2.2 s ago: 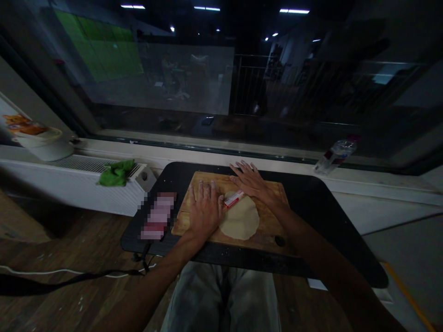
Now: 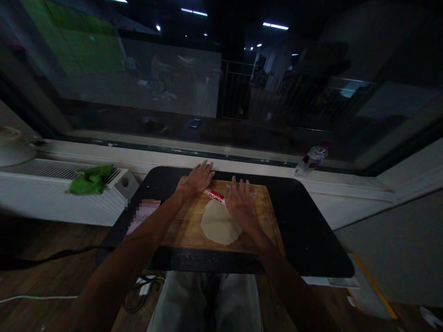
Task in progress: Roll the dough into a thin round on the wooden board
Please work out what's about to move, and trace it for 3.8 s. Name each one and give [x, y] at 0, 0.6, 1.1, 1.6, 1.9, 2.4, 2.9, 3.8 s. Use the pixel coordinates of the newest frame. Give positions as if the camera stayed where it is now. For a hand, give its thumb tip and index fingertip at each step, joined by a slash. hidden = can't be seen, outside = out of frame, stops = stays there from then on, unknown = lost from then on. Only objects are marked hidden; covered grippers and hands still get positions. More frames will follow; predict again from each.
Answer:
wooden rolling pin with red and white label: [215, 196] [212, 206] [216, 199] [218, 192] [216, 194] [213, 206] [214, 208] [225, 194]
left hand: [213, 173]/[213, 164] [199, 188]/[203, 176] [208, 178]/[209, 166] [213, 171]/[215, 162] [209, 177]/[209, 168] [204, 197]/[202, 187] [202, 220]/[203, 207] [208, 228]/[221, 224]
right hand: [229, 189]/[234, 177] [219, 202]/[228, 187] [226, 191]/[233, 177] [227, 180]/[231, 170] [225, 182]/[230, 173] [222, 200]/[225, 188] [234, 210]/[229, 199] [241, 203]/[236, 194]

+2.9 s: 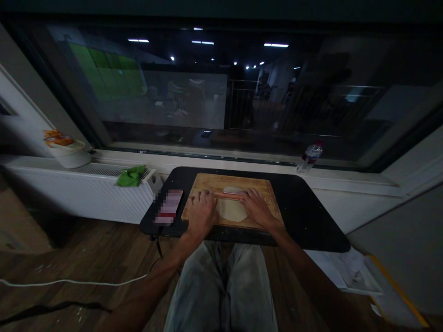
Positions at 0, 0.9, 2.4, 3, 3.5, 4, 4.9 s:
wooden rolling pin with red and white label: [225, 196] [234, 186] [224, 190] [227, 198] [226, 207] [225, 202] [220, 191]
flat round of pale dough: [232, 205] [228, 199] stops
left hand: [216, 205]/[216, 196] [221, 212]/[231, 210] [218, 177]/[216, 171] [219, 194]/[218, 186] [219, 212]/[220, 199] [219, 204]/[219, 190] [232, 200]/[233, 189]
right hand: [242, 198]/[237, 191] [248, 193]/[243, 186] [234, 181]/[234, 172] [241, 199]/[238, 187] [246, 212]/[240, 199] [241, 199]/[236, 190] [228, 179]/[225, 176]

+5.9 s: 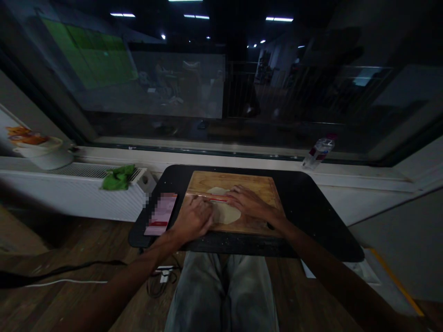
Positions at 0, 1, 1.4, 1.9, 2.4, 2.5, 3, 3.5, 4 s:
wooden rolling pin with red and white label: [216, 198] [216, 206] [215, 214] [216, 222] [217, 205] [217, 201] [218, 194] [218, 187] [218, 190]
left hand: [211, 211]/[213, 209] [205, 203]/[205, 192] [204, 216]/[206, 200] [200, 232]/[205, 212] [206, 201]/[207, 188] [208, 194]/[207, 184] [209, 176]/[209, 171] [210, 163]/[209, 166] [210, 169]/[209, 171]
right hand: [227, 200]/[222, 197] [235, 199]/[237, 189] [237, 211]/[238, 196] [238, 226]/[238, 208] [236, 198]/[238, 186] [235, 192]/[237, 180] [233, 176]/[235, 171] [233, 165]/[233, 168] [232, 171]/[232, 172]

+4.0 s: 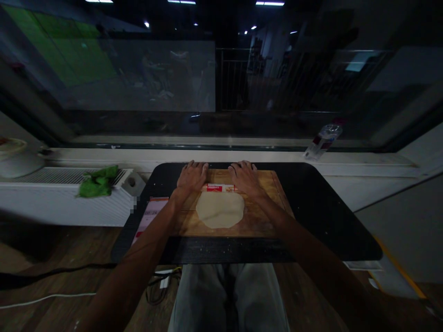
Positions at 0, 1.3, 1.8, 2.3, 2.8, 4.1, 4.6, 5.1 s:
wooden rolling pin with red and white label: [215, 188] [213, 203] [216, 194] [217, 188] [218, 185] [219, 190] [219, 184] [217, 186]
left hand: [206, 166]/[205, 167] [202, 196]/[202, 185] [207, 177]/[206, 172] [209, 164]/[208, 164] [210, 160]/[208, 164] [209, 170]/[207, 164] [212, 160]/[211, 161] unknown
right hand: [230, 166]/[230, 167] [232, 201]/[237, 190] [234, 181]/[237, 174] [234, 166]/[236, 166] [235, 162]/[236, 166] [233, 180]/[239, 171] [235, 168]/[237, 161] [233, 171]/[238, 166]

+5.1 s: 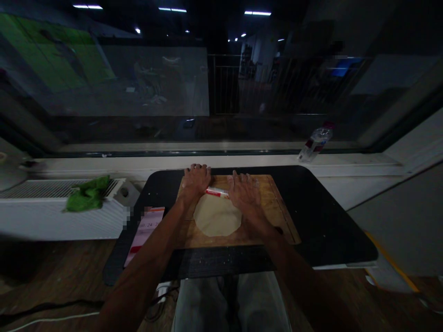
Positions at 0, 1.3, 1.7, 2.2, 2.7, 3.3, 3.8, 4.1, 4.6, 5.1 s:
wooden rolling pin with red and white label: [214, 193] [241, 186] [225, 179] [222, 178] [224, 179] [222, 179] [236, 185] [221, 203] [217, 205] [218, 195]
flat round of pale dough: [218, 214] [222, 219] [222, 219] [222, 222] [222, 222] [222, 220] [216, 219] stops
right hand: [230, 177]/[234, 171] [251, 197]/[244, 186] [225, 192]/[221, 191] [220, 197]/[219, 196] [223, 197]/[221, 197] [223, 195]/[220, 194] [244, 193]/[237, 178] [237, 211]/[229, 198] [233, 205]/[229, 192] [232, 184]/[230, 173]

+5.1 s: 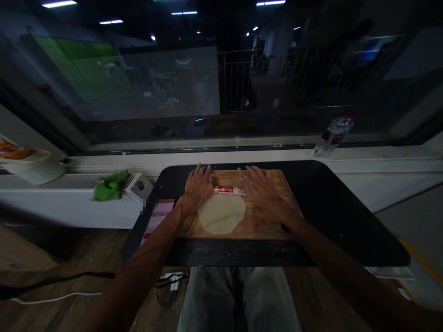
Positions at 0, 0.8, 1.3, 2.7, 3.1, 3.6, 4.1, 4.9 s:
wooden rolling pin with red and white label: [226, 190] [225, 190] [231, 180] [232, 179] [231, 180] [231, 180] [231, 180] [224, 206]
left hand: [212, 175]/[211, 167] [212, 176]/[212, 166] [198, 175]/[199, 172] [216, 192]/[212, 193] [215, 192]/[213, 192] [211, 190]/[211, 193] [209, 190]/[210, 192] [207, 188]/[208, 184]
right hand: [240, 180]/[238, 169] [239, 181]/[237, 169] [243, 187]/[242, 181] [243, 186]/[244, 180] [244, 186]/[243, 180] [242, 187]/[243, 181] [243, 187]/[243, 181] [238, 210]/[234, 201]

